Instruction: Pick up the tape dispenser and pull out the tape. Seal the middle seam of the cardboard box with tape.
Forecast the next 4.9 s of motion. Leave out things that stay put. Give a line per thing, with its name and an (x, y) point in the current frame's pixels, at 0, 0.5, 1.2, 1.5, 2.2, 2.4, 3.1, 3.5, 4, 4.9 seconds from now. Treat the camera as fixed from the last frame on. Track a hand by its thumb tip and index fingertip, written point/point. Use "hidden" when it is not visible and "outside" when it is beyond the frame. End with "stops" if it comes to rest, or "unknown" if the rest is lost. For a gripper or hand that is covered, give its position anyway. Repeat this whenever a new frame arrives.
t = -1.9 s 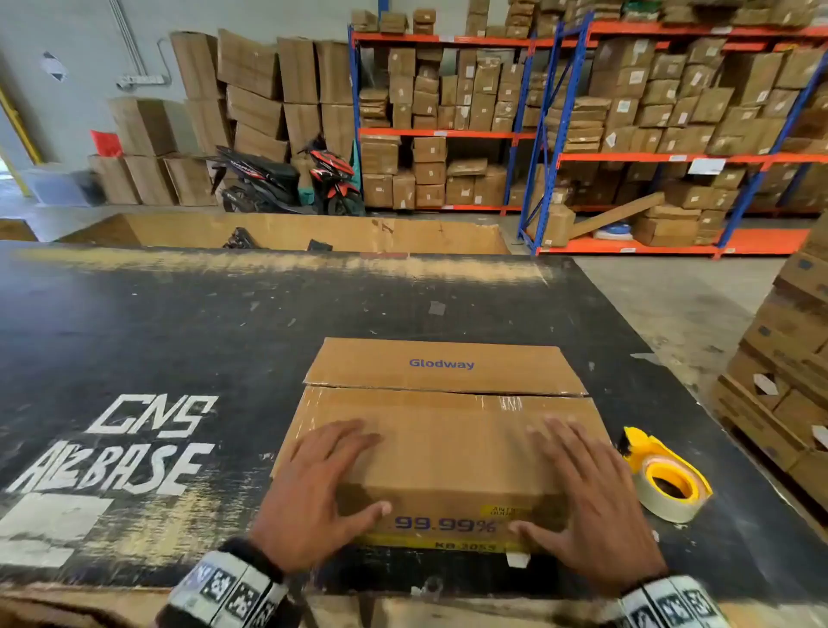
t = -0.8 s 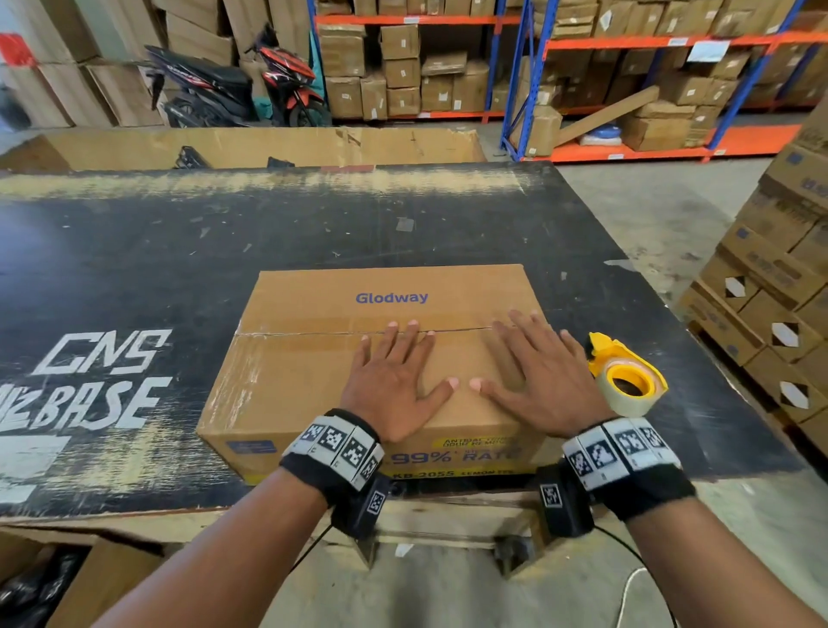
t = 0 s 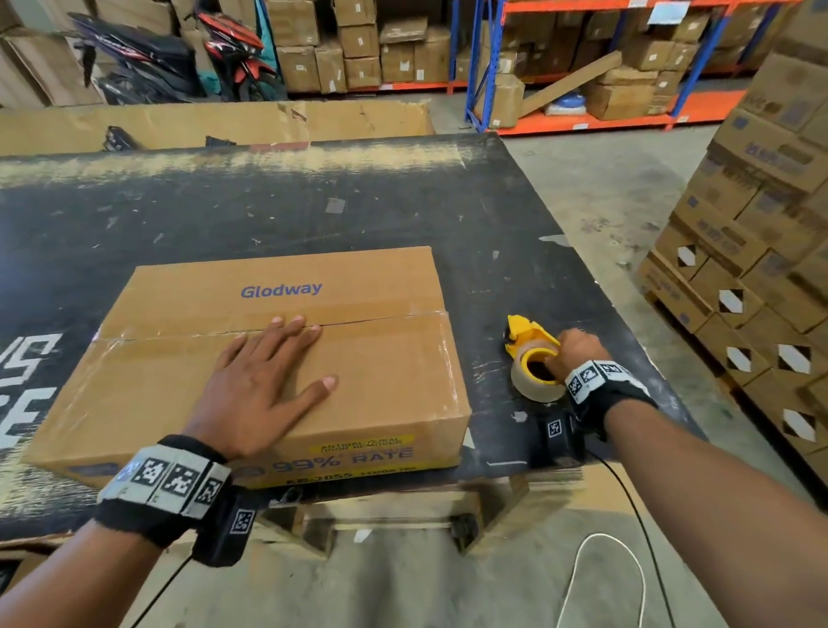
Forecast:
yellow tape dispenser with clear tape: (533, 359) (525, 275) (293, 280) (99, 274) (44, 288) (40, 291) (20, 301) (38, 300) (286, 284) (335, 277)
left hand: (328, 378)/(317, 328) (331, 374)/(318, 325) (172, 374)/(156, 324) (145, 387)/(150, 327) (62, 291)/(97, 275) (80, 295)/(101, 282) (104, 365)/(106, 353) (103, 367)/(110, 307) (109, 374)/(113, 310) (324, 375)/(300, 304)
right hand: (542, 361)/(557, 359) (528, 265)/(525, 247) (318, 297)/(332, 268) (158, 297)/(185, 267) (116, 315)/(147, 277) (113, 316)/(146, 277) (110, 321)/(105, 269) (120, 318)/(117, 269) (333, 326)/(296, 274) (353, 304)/(316, 269)

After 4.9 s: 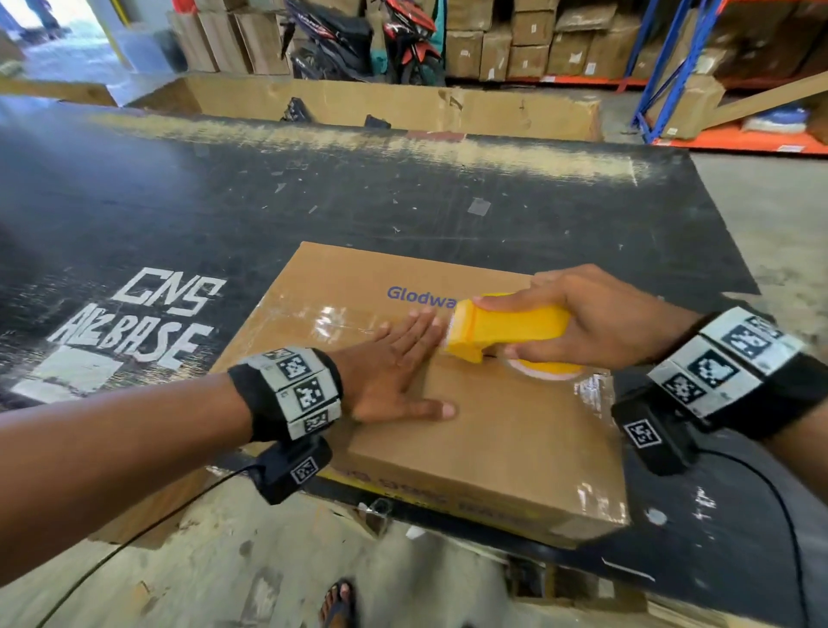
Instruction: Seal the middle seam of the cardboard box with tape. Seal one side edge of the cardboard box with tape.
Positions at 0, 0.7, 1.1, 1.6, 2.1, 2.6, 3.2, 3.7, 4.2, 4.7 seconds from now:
yellow tape dispenser with clear tape: (520, 333) (725, 397) (754, 453) outside (806, 408) (674, 407) (598, 356) (594, 364) outside outside
left hand: (453, 410)/(440, 320) (456, 416)/(445, 327) (461, 419)/(446, 327) (638, 419)/(644, 401) (723, 308)/(754, 300) (617, 216)/(632, 204) (589, 281)/(598, 272) (544, 314)/(596, 293) (540, 322)/(597, 295) (542, 325)/(597, 297)
right hand: (512, 350)/(476, 296) (693, 397)/(649, 361) (718, 456)/(689, 420) (825, 428)/(819, 357) (771, 410)/outside (628, 401)/(744, 337) (559, 346)/(647, 308) (562, 351)/(636, 318) outside/(654, 618) outside/(630, 585)

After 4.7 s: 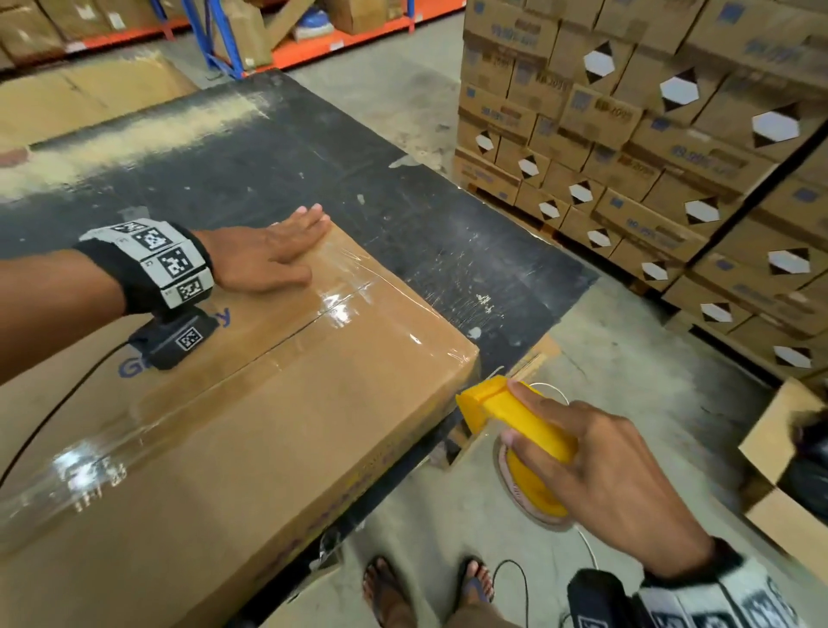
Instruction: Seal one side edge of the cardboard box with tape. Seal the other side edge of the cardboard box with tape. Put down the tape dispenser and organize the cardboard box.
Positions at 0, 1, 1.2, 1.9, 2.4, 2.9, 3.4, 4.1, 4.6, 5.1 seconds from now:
yellow tape dispenser with clear tape: (524, 443) (628, 458) (634, 495) outside outside outside outside outside outside (548, 423)
left hand: (310, 275)/(326, 221) (541, 364)/(558, 335) (502, 372)/(526, 345) outside outside outside outside outside outside/(98, 615) (467, 459)/(462, 376)
right hand: (511, 438)/(506, 381) (604, 511)/(651, 408) (614, 557)/(651, 433) outside outside outside outside outside outside (553, 425)/(564, 365)

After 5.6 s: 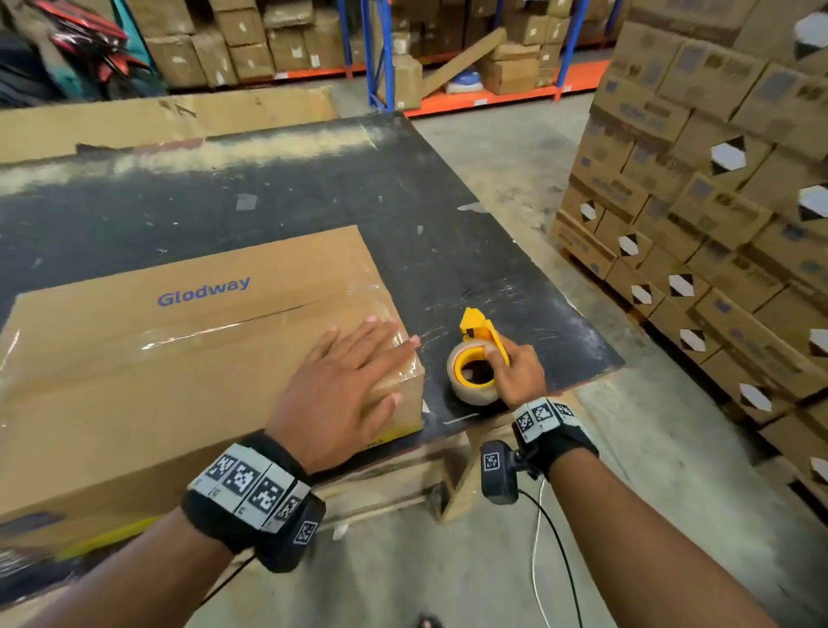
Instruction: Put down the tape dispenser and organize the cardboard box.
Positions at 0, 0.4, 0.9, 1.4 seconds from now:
brown Glodway cardboard box: (207, 382) (207, 382) (218, 374) (182, 384)
left hand: (398, 393)/(414, 335) (386, 391)/(386, 337) (55, 436)/(58, 383) (1, 449)/(7, 392)
right hand: (489, 344)/(487, 332) (484, 334)/(503, 318) (323, 357)/(343, 320) (295, 366)/(314, 328)

